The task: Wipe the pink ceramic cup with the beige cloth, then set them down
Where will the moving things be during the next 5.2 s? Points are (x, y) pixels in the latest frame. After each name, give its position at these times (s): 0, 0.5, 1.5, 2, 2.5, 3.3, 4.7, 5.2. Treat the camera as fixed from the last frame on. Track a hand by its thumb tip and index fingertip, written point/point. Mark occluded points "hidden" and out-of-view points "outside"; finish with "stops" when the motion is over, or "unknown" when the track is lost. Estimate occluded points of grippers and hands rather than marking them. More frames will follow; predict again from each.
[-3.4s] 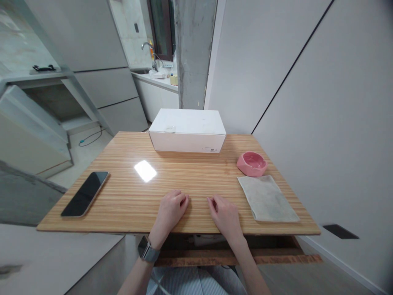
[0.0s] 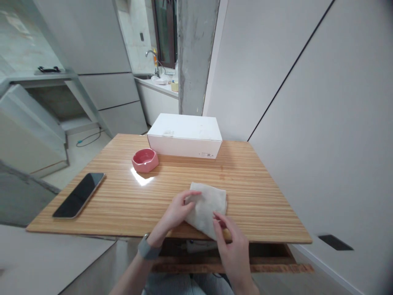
pink ceramic cup: (146, 160) (146, 160) (146, 160) (146, 160) (146, 160) (146, 160) (145, 159) (169, 162)
beige folded cloth: (206, 208) (126, 201) (119, 202) stops
left hand: (194, 203)/(201, 194) (115, 200)/(117, 187) (183, 204)/(179, 214) (184, 205)/(180, 214) (183, 205)/(180, 214) (183, 205)/(179, 214) (156, 161)/(145, 153) unknown
right hand: (214, 223)/(212, 216) (224, 218)/(222, 216) (201, 210)/(204, 219) (201, 209)/(204, 219) stops

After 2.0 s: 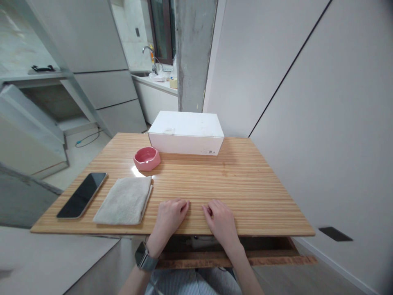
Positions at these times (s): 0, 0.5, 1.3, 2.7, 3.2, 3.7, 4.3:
pink ceramic cup: (147, 158) (147, 158) (147, 158) (148, 157) (172, 159) (194, 162) (191, 164)
left hand: (188, 202)/(185, 211) (188, 202)/(185, 211) (187, 202)/(183, 211) (159, 159)/(148, 151) unknown

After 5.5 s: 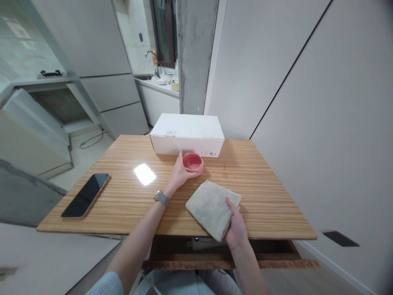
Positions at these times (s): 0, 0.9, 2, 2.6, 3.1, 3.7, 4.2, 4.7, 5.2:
pink ceramic cup: (193, 164) (194, 194) (192, 186) (184, 187) (192, 175) (195, 180) (196, 182) (197, 184) (197, 179)
beige folded cloth: (212, 208) hidden (202, 185) (195, 186) (202, 181) (205, 186) (201, 194) (206, 192) (208, 185)
left hand: (200, 173)/(186, 151) (187, 175)/(197, 176) (188, 175)/(196, 178) (182, 173)/(194, 176) (187, 180)/(193, 174) (192, 183)/(196, 178) unknown

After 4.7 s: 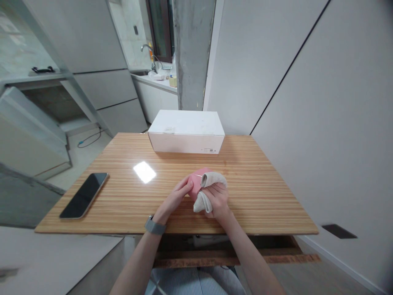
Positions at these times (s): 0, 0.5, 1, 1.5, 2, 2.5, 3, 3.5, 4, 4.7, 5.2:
pink ceramic cup: (197, 182) (197, 177) (197, 172) (191, 174) (182, 178) (193, 174) (187, 173) (192, 179) (196, 185) (202, 185) (204, 184)
beige folded cloth: (208, 190) (209, 183) (208, 182) (199, 184) (191, 187) (207, 176) (199, 184) (230, 170) (210, 171) (215, 172) (217, 173)
left hand: (192, 182)/(198, 173) (192, 182)/(197, 173) (190, 182)/(193, 172) (187, 172)/(191, 171) (176, 169)/(184, 173) (186, 177)/(187, 176) (186, 178)/(186, 172) unknown
right hand: (201, 204)/(197, 194) (202, 195)/(198, 188) (201, 189)/(195, 177) (190, 195)/(186, 188) (185, 198)/(180, 185) (197, 185)/(193, 184) (190, 193)/(185, 183) (243, 167)/(238, 162) (212, 171)/(203, 169) (219, 169)/(212, 169) (222, 175)/(215, 171)

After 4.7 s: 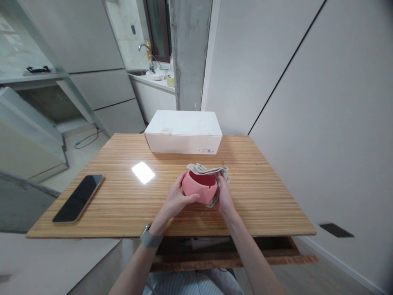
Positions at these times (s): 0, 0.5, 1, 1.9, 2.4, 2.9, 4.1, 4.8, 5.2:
pink ceramic cup: (200, 187) (201, 185) (197, 188) (195, 190) (202, 190) (191, 187) (198, 187) (195, 179) (197, 183)
beige folded cloth: (213, 173) (215, 174) (207, 175) (207, 177) (215, 175) (205, 177) (214, 177) (210, 181) (215, 172)
left hand: (200, 194)/(192, 171) (203, 199)/(189, 173) (203, 201)/(185, 173) (200, 199)/(185, 175) (196, 198)/(187, 176) (204, 201)/(179, 176) (202, 203)/(189, 174) (193, 186)/(187, 181) (201, 196)/(183, 181)
right hand: (217, 170)/(209, 170) (220, 176)/(212, 172) (214, 175)/(206, 173) (213, 179)/(205, 174) (220, 174)/(212, 172) (212, 185)/(207, 178) (221, 177)/(212, 173) (202, 194)/(200, 184) (214, 177)/(201, 174)

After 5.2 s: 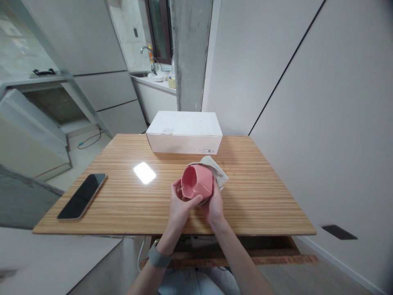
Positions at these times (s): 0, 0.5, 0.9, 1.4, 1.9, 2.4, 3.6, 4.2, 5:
pink ceramic cup: (196, 182) (194, 181) (199, 179) (232, 159) (240, 160) stops
beige folded cloth: (214, 171) (218, 191) (241, 197) (247, 195) (249, 196) stops
left hand: (200, 194)/(183, 180) (202, 193)/(181, 175) (206, 191)/(187, 172) (240, 171)/(227, 149) (248, 170)/(233, 151) (249, 169)/(233, 153) (180, 198)/(178, 204) stops
right hand: (213, 176)/(201, 174) (224, 182)/(213, 184) (249, 183)/(243, 184) (257, 191)/(262, 183) (260, 192)/(264, 188) (263, 191)/(267, 185) (205, 198)/(206, 204) stops

